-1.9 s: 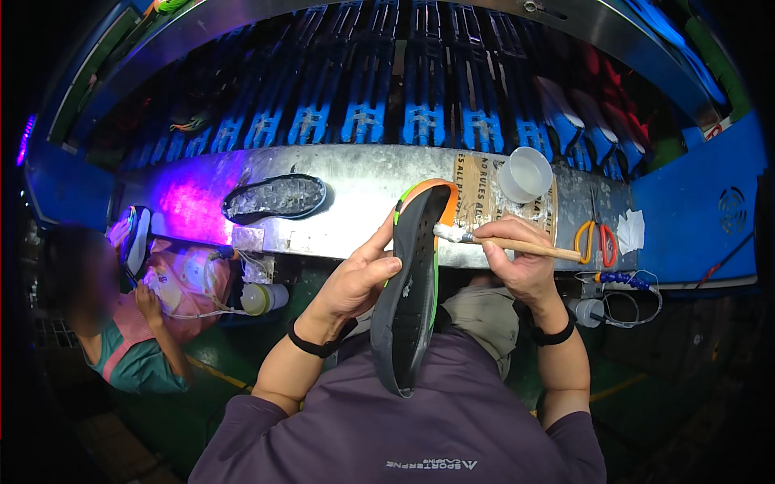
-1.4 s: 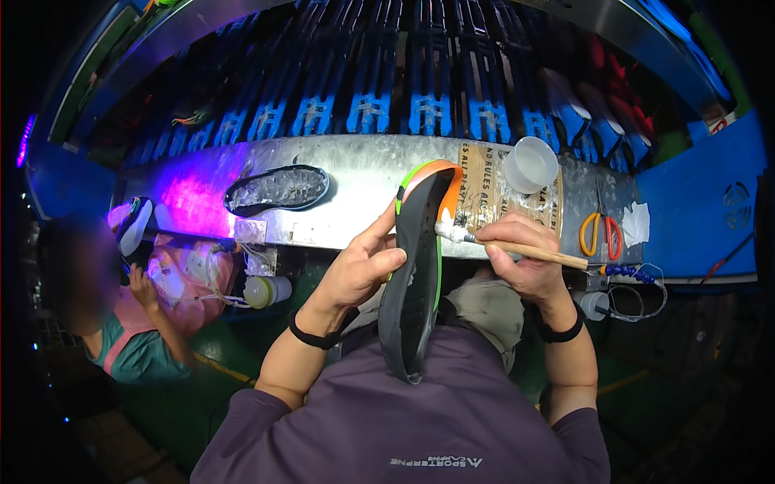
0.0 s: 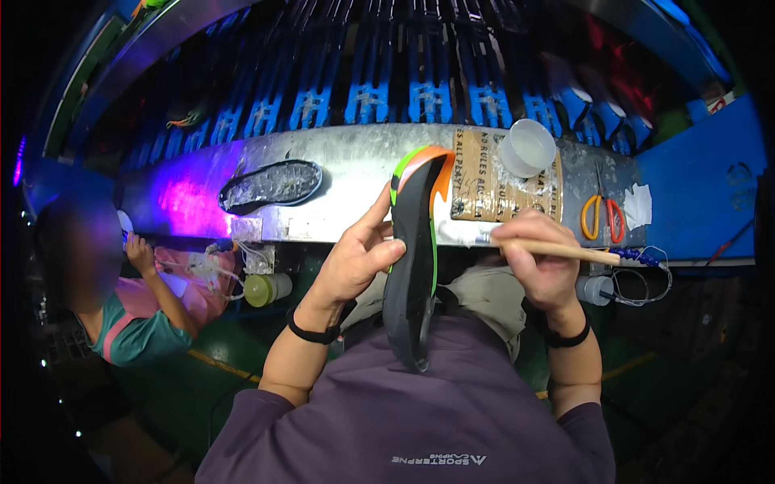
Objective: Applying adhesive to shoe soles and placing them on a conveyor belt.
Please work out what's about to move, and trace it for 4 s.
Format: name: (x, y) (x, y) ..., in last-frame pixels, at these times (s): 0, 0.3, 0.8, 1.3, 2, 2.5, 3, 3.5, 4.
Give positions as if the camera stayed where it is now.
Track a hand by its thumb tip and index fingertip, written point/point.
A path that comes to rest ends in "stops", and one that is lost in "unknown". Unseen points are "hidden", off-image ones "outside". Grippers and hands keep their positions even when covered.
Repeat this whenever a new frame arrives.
wooden glue brush with white tip: (530, 246) (523, 219) (526, 242) (488, 287) (578, 213) (565, 224) (563, 225) (566, 227) (565, 216)
black sole with orange-green heel: (415, 257) (414, 267) (412, 257) (411, 252) (338, 232) (221, 29) outside stops
black sole with orange-green heel: hidden hidden hidden hidden (98, 46) (98, 46) (98, 46) (111, 43) (76, 125)
left hand: (403, 245)/(398, 184) (401, 248)/(404, 193) (401, 243)/(400, 187) (396, 237)/(392, 183) (305, 262)/(330, 211) outside outside/(145, 7) (114, 51)/(102, 75) (68, 204)/(63, 200)
right hand: (504, 247)/(497, 237) (500, 220)/(493, 207) (498, 246)/(492, 235) (463, 294)/(455, 289) (571, 204)/(567, 190) (557, 211)/(557, 200) (550, 214)/(552, 202) (556, 213)/(556, 202) (554, 205)/(555, 193)

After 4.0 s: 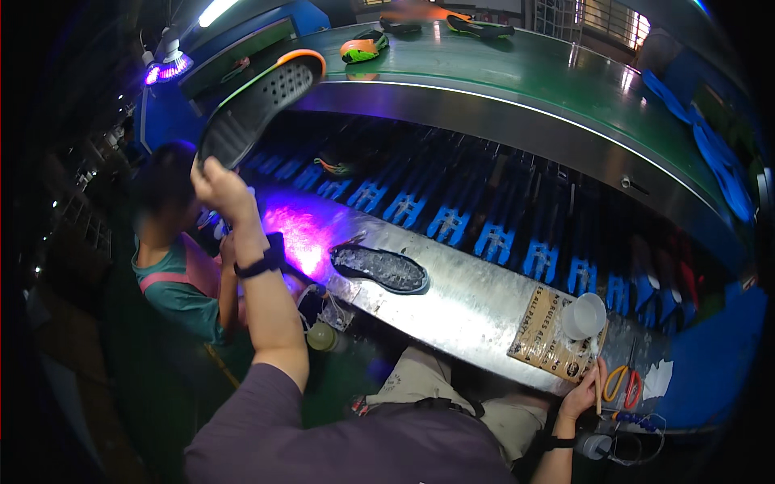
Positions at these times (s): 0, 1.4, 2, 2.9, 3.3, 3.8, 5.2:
wooden glue brush with white tip: (598, 381) (542, 378) (536, 368) (531, 405) (533, 397) (534, 399) (544, 355)
black sole with orange-green heel: (258, 109) (470, 351) (474, 355) (465, 330) (471, 336) (472, 338) (478, 358)
left hand: (212, 160)/(205, 151) (453, 385)/(471, 337) (458, 394)/(477, 338) (450, 372)/(465, 317) (452, 377)/(471, 322) (454, 374)/(473, 322) (461, 395)/(484, 347)
right hand: (593, 370)/(597, 360) (526, 373)/(526, 363) (521, 361)/(523, 353) (509, 400)/(509, 393) (512, 395)/(512, 388) (512, 395)/(513, 387) (523, 348)/(533, 328)

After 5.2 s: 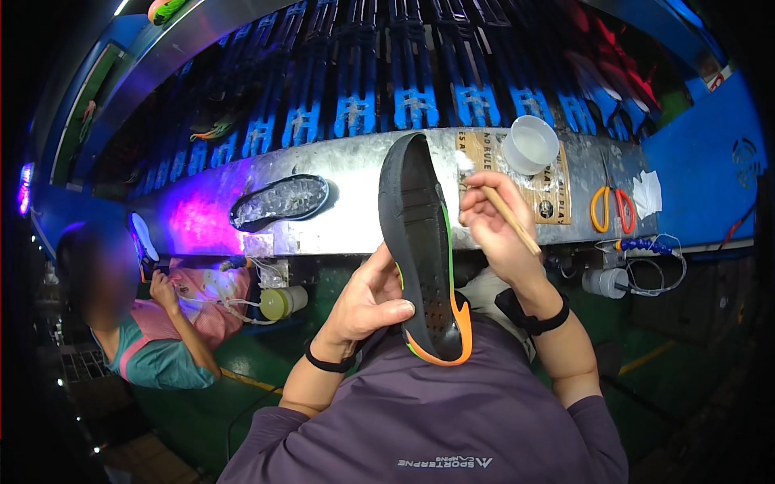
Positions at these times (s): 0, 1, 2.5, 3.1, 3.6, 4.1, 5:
wooden glue brush with white tip: (503, 212) (575, 144) (498, 262) (557, 232) (560, 139) (512, 252) (487, 262)
black sole with orange-green heel: (421, 249) (395, 235) (393, 224) (362, 209) (353, 207) (351, 196) (340, 231)
left hand: (415, 311)/(421, 233) (377, 270)/(395, 215) (397, 281)/(378, 198) (381, 278)/(365, 203) (361, 262)/(357, 198) (368, 255)/(355, 185) (385, 270)/(371, 224)
right hand: (471, 213)/(471, 183) (556, 143)/(556, 142) (469, 264)/(462, 254) (512, 236)/(506, 225) (539, 145)/(540, 143) (486, 258)/(477, 246) (460, 263)/(454, 253)

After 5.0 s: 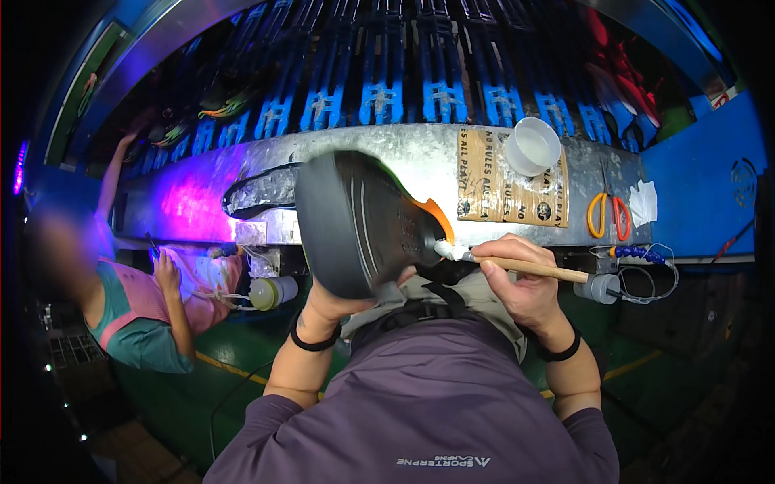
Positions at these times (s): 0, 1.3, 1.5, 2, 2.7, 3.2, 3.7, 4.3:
wooden glue brush with white tip: (511, 263) (575, 220) (571, 218) (566, 217) (561, 221) stops
black sole with orange-green heel: (369, 224) (113, 26) (114, 28) (128, 15) hidden hidden hidden hidden
left hand: (408, 268)/(397, 219) (94, 79)/(144, 30) (114, 53)/(123, 48) (137, 29)/(122, 30) outside outside (226, 56)/(225, 42) (241, 52)/(228, 39)
right hand: (483, 263)/(478, 252) (572, 206)/(573, 193) (566, 206)/(567, 193) (559, 207)/(560, 197) (555, 206)/(557, 194) stops

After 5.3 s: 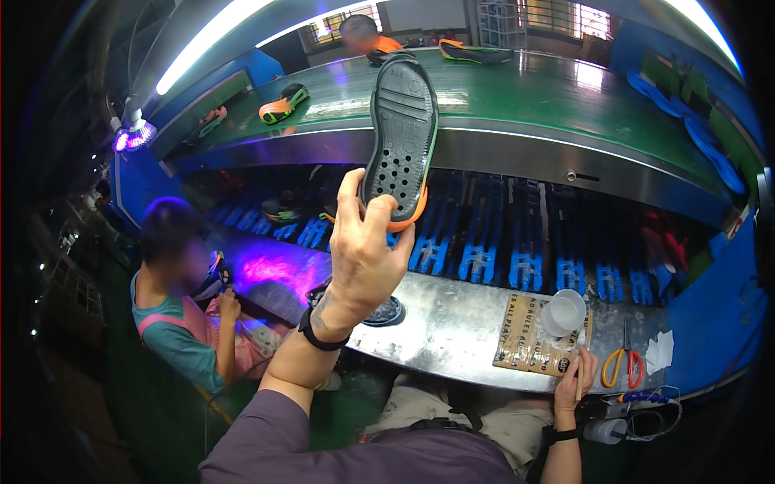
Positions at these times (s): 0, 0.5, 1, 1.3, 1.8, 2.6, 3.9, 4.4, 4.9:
black sole with orange-green heel: (401, 139) (427, 137) (429, 136) (425, 138) (400, 145) (395, 160) (422, 159) (333, 90) (338, 91)
left hand: (405, 223)/(394, 207) (408, 223)/(415, 219) (402, 221)/(409, 220) (401, 221)/(407, 218) (403, 228)/(384, 219) (393, 242)/(376, 236) (406, 241)/(401, 232) (324, 102)/(293, 87) (323, 120)/(315, 123)

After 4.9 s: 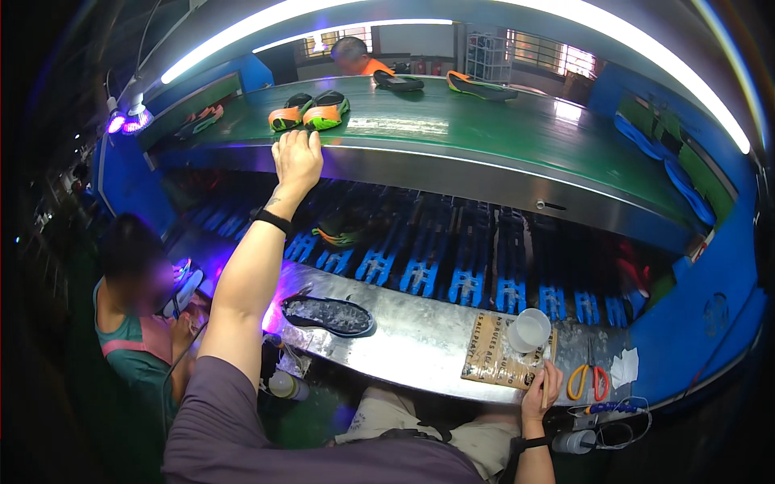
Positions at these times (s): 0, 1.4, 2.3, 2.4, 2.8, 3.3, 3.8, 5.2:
wooden glue brush with white tip: (546, 378) (550, 377) (552, 378) (554, 379) (539, 343) (533, 337) (533, 329) hidden
left hand: (315, 135)/(307, 137) (446, 432)/(447, 425) (427, 350)/(427, 350) (427, 351)/(427, 351) (422, 352)/(423, 350) (421, 351)/(423, 349) (418, 356)/(421, 354) (424, 351)/(424, 342)
right hand: (542, 374)/(548, 362) (545, 373)/(550, 360) (548, 371)/(552, 360) (550, 369)/(554, 357) (542, 343)/(544, 322) (543, 333)/(536, 315) (562, 136)/(559, 114) (361, 67)/(357, 65)

